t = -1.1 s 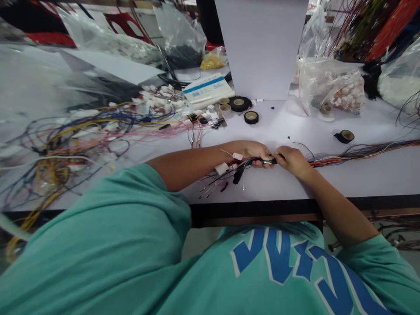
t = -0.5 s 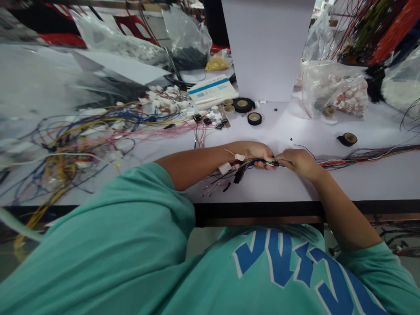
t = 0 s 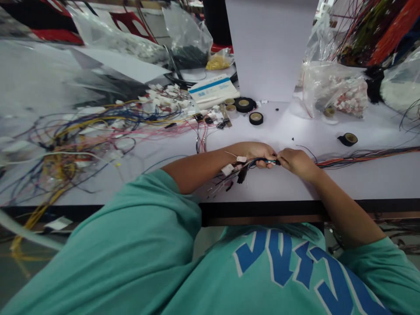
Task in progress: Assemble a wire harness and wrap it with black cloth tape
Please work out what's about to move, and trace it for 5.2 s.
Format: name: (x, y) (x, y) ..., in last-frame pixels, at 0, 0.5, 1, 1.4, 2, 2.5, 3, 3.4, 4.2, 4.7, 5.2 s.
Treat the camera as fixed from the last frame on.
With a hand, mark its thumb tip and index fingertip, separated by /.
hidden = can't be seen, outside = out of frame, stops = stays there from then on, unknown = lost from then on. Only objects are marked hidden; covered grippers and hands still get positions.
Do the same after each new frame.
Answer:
multicolored wire harness: (278, 162) (279, 162) (283, 162) (282, 155) (280, 153) (282, 153) (283, 153) (286, 151) (286, 152) (283, 153) (282, 161)
short strip of black tape: hidden hidden hidden hidden hidden (278, 158) (278, 157) (281, 156) (281, 144) (280, 144) (277, 134)
left hand: (278, 163)/(275, 164) (279, 162)/(275, 165) (279, 160)/(276, 162) (277, 150)/(278, 155) (277, 157)/(278, 157) (276, 168)/(273, 167) (271, 139)/(278, 141) (276, 149)/(276, 150) (280, 147)/(276, 150) (277, 152)/(277, 151) (277, 123)/(273, 131)
right hand: (279, 159)/(278, 162) (281, 156)/(277, 160) (284, 155)/(277, 156) (282, 157)/(281, 160) (284, 153)/(278, 152) (282, 154)/(278, 152) (283, 153)/(280, 155) (284, 153)/(281, 156) (283, 155)/(279, 158) (282, 154)/(276, 151) (278, 162)/(276, 159)

